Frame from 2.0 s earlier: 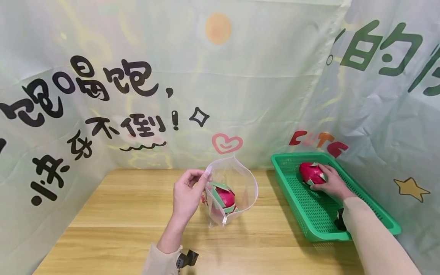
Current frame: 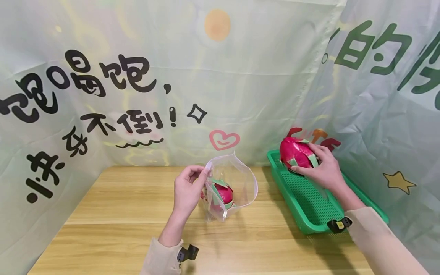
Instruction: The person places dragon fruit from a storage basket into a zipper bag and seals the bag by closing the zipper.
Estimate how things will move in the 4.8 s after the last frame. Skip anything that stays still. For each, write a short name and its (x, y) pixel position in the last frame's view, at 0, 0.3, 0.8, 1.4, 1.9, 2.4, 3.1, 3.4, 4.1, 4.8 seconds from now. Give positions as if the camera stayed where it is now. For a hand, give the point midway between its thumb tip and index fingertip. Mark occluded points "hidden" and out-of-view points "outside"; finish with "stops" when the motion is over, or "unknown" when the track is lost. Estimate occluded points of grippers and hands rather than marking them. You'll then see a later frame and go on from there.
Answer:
pink dragon fruit with green leaves: (297, 154) (294, 157) (287, 162) (261, 173) (241, 183) (239, 182) (235, 179) (236, 177) (231, 178) (224, 179)
clear plastic zipper bag: (229, 188) (229, 188) (230, 188) (225, 189) (217, 197) (219, 197) stops
left hand: (210, 171) (211, 171) (211, 171) (211, 172) (212, 172) (213, 172) (216, 173) (220, 175) (216, 172) (216, 170)
right hand: (306, 155) (303, 157) (295, 164) (269, 177) (248, 186) (245, 186) (241, 184) (240, 182) (235, 186) (226, 183)

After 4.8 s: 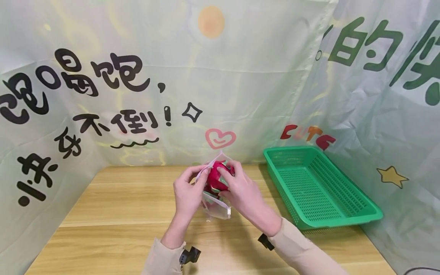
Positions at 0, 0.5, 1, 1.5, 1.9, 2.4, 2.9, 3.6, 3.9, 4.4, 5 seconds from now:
pink dragon fruit with green leaves: (220, 177) (218, 177) (217, 177) (218, 175) (215, 173) (212, 173) (214, 175) (211, 175) (204, 175) (205, 177) (213, 181)
pink dragon fruit with green leaves: hidden hidden hidden hidden hidden hidden (201, 206) (199, 206) (194, 208) (208, 211) (220, 209)
clear plastic zipper bag: (217, 195) (216, 195) (214, 193) (216, 191) (214, 190) (209, 189) (209, 190) (208, 190) (203, 190) (209, 190) (216, 192)
left hand: (211, 169) (208, 168) (207, 168) (207, 167) (208, 167) (202, 165) (194, 162) (194, 162) (189, 161) (191, 165) (195, 159)
right hand: (222, 182) (225, 181) (225, 179) (228, 181) (225, 180) (214, 178) (233, 182) (233, 178) (229, 166) (230, 155) (239, 159)

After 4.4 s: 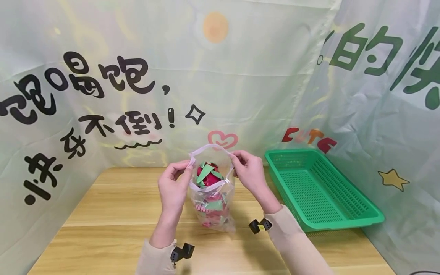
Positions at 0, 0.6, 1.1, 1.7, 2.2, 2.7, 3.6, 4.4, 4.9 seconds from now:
pink dragon fruit with green leaves: (208, 178) (215, 182) (217, 188) (205, 183) (203, 182) (198, 184) (196, 182) hidden hidden
pink dragon fruit with green leaves: (214, 209) (221, 210) (227, 214) (216, 209) (215, 209) (220, 200) (218, 200) (220, 206) hidden
clear plastic zipper bag: (212, 191) (219, 193) (221, 195) (208, 193) (207, 193) (207, 188) (207, 185) (213, 195) (215, 200)
left hand: (194, 166) (198, 160) (204, 170) (187, 164) (183, 163) (173, 162) (175, 156) (236, 166) (231, 174)
right hand: (233, 156) (241, 161) (243, 162) (229, 182) (226, 191) (244, 175) (243, 167) (235, 172) (232, 174)

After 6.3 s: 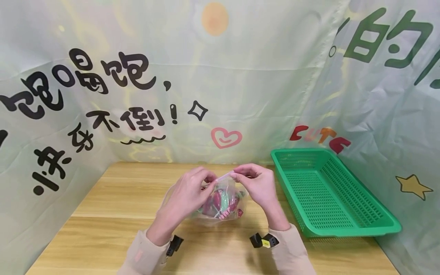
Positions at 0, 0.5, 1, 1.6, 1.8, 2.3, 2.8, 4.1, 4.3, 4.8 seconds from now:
left hand: (220, 184) (217, 185) (217, 184) (220, 185) (214, 183) (204, 196) (207, 200) (219, 182) stops
right hand: (237, 173) (240, 174) (235, 171) (224, 183) (224, 182) stops

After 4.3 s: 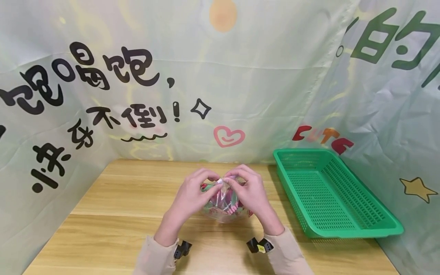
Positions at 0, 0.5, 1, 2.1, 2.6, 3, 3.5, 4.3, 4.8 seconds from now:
clear plastic zipper bag: (223, 199) (224, 200) (225, 200) (229, 198) (229, 201) (230, 200) stops
right hand: (228, 179) (228, 180) (229, 181) (235, 181) (231, 183) (234, 183) (235, 182) (237, 182) (239, 180)

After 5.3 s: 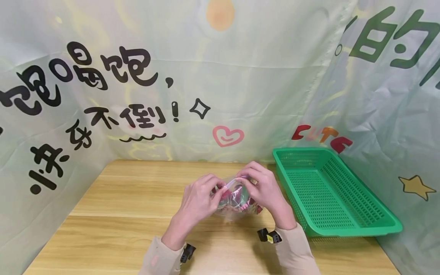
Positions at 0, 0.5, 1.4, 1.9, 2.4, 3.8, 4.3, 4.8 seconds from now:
right hand: (241, 180) (238, 182) (235, 180) (235, 179) (234, 185) (235, 185) (238, 183) (238, 182)

